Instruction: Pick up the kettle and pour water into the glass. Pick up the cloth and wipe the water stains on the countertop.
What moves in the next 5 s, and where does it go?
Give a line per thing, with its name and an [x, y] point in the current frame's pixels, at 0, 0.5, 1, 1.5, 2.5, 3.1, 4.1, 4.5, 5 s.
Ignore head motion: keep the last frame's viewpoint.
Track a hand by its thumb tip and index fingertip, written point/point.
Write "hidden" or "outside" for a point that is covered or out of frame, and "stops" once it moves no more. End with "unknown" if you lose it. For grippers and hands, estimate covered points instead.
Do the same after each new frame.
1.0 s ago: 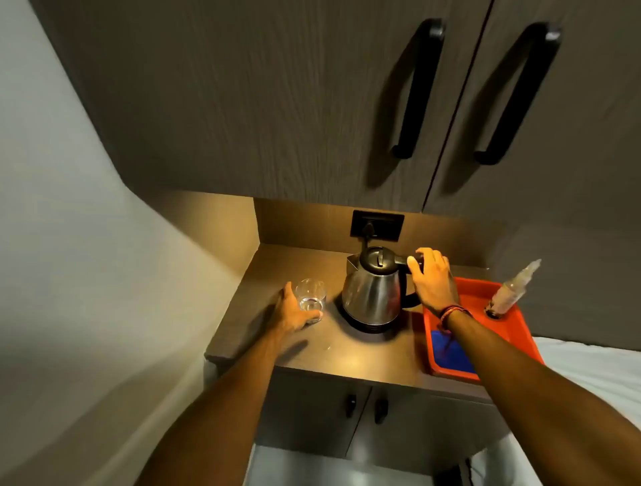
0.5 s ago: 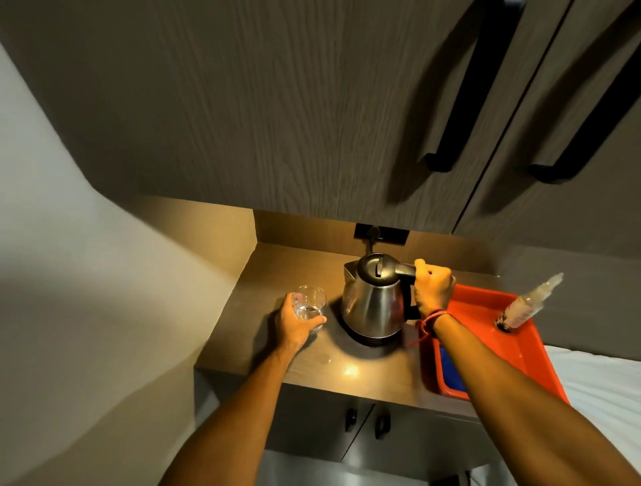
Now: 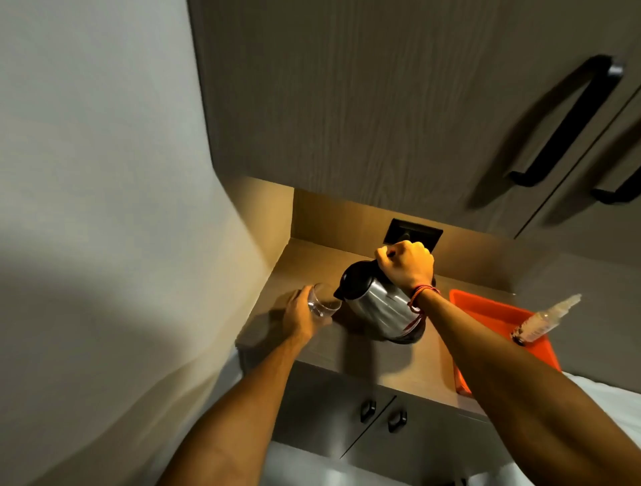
stainless steel electric kettle: [382, 301] [362, 302] [357, 296] [380, 287] [413, 299] stops
clear drinking glass: [322, 302] [313, 307] [309, 303] [326, 289] [341, 293] stops
folded blue cloth: [471, 375] [471, 375] [471, 375] [471, 375] [471, 375] [471, 375] [434, 347] [356, 350] [358, 352]
left hand: [328, 313]/[318, 299] [322, 327]/[312, 299] [319, 325]/[309, 296] [335, 304]/[321, 285] [352, 310]/[332, 284] [416, 309]/[410, 295] [421, 335]/[424, 344] [341, 333]/[338, 337] [357, 306]/[336, 282]
right hand: [382, 249]/[390, 267] [339, 256]/[359, 270] [329, 256]/[348, 266] [386, 239]/[397, 258] [465, 272]/[463, 291] [483, 316]/[475, 325] [440, 339]/[435, 331] [368, 344]/[382, 334] [350, 356]/[352, 333]

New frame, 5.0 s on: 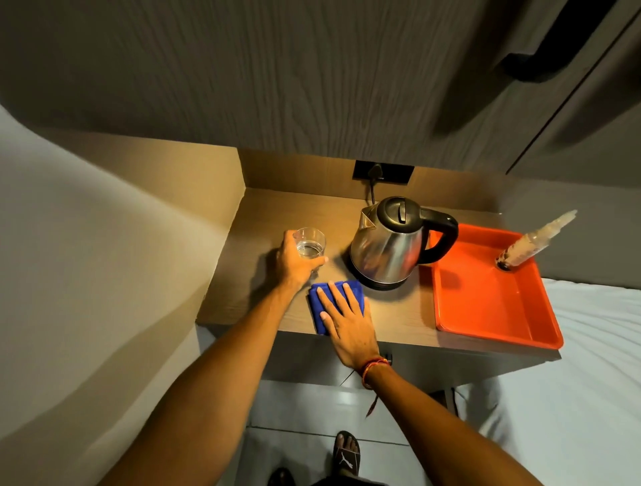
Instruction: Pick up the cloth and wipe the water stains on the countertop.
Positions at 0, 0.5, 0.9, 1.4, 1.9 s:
clear drinking glass: [309, 246] [252, 249] [213, 255] [291, 256] [311, 259]
folded blue cloth: [335, 306] [318, 258] [265, 275] [338, 304] [349, 308]
left hand: [326, 261]/[299, 236] [276, 256]/[240, 235] [241, 261]/[203, 244] [310, 270]/[283, 245] [332, 276]/[296, 247]
right hand: [324, 316]/[324, 291] [303, 262]/[311, 243] [250, 294]/[247, 270] [327, 317]/[330, 289] [351, 311]/[350, 294]

